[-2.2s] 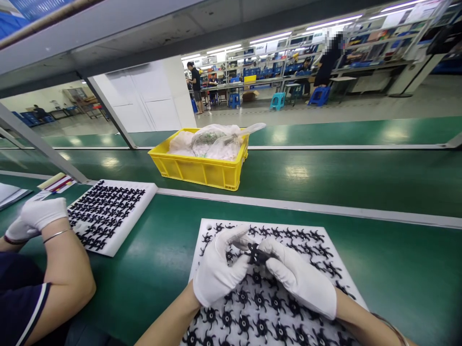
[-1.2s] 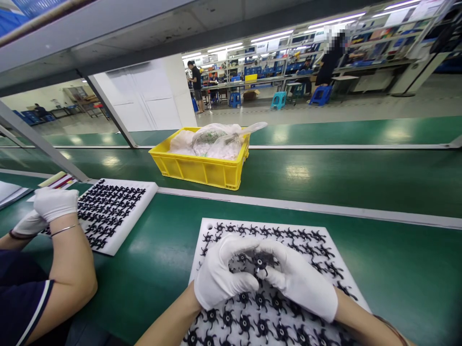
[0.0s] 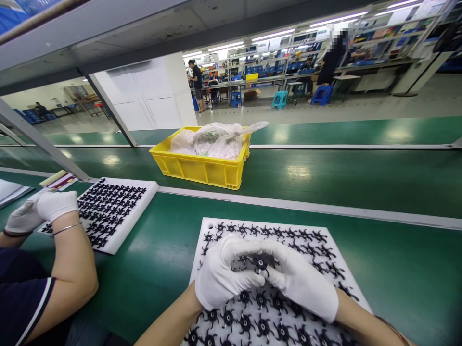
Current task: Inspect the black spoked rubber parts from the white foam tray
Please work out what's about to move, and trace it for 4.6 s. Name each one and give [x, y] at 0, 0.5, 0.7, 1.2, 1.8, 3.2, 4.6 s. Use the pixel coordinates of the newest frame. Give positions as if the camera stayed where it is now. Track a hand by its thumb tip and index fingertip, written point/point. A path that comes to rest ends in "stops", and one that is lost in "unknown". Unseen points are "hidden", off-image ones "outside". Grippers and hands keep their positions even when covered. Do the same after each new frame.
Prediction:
black spoked rubber part: [261, 263] [261, 263] [261, 263] [258, 256] [247, 245] hidden hidden
left hand: [268, 283]/[266, 244] [266, 282]/[265, 245] [266, 281]/[265, 245] [259, 266]/[260, 238] [248, 248]/[255, 233] [247, 242]/[262, 233] [259, 265]/[269, 255]
right hand: [264, 272]/[248, 247] [262, 271]/[250, 249] [260, 271]/[251, 251] [258, 262]/[251, 245] [282, 217]/[271, 215] [284, 218]/[284, 226] [283, 219]/[281, 224]

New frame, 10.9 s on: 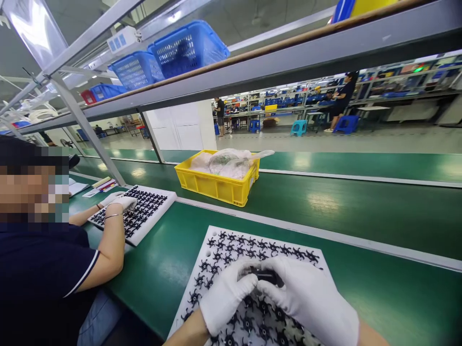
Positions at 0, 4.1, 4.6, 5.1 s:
small black cylinder: [266, 276] [271, 287] stops

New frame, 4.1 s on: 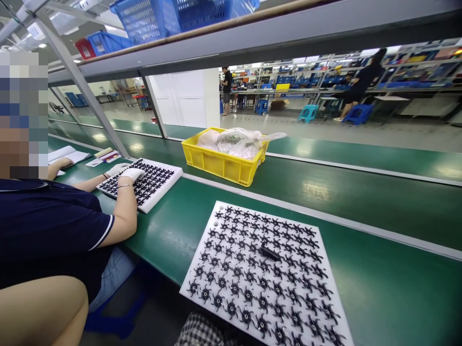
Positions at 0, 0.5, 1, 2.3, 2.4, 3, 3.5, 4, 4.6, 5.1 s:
small black cylinder: [269, 254] [269, 254] [269, 254] [274, 235] [274, 226] hidden hidden hidden hidden hidden

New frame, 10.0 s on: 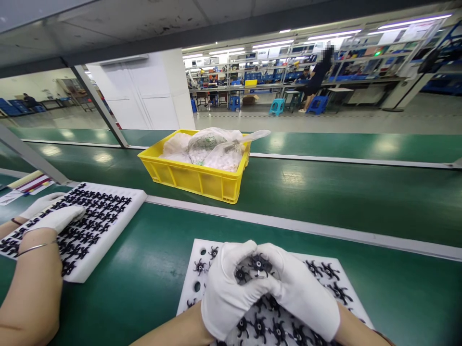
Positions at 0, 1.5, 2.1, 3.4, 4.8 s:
left hand: [267, 282]/[253, 246] [185, 299]/[197, 277] [188, 289]/[199, 273] [177, 296]/[195, 285] [197, 290]/[197, 299]
right hand: [260, 281]/[250, 263] [271, 299]/[256, 282] stops

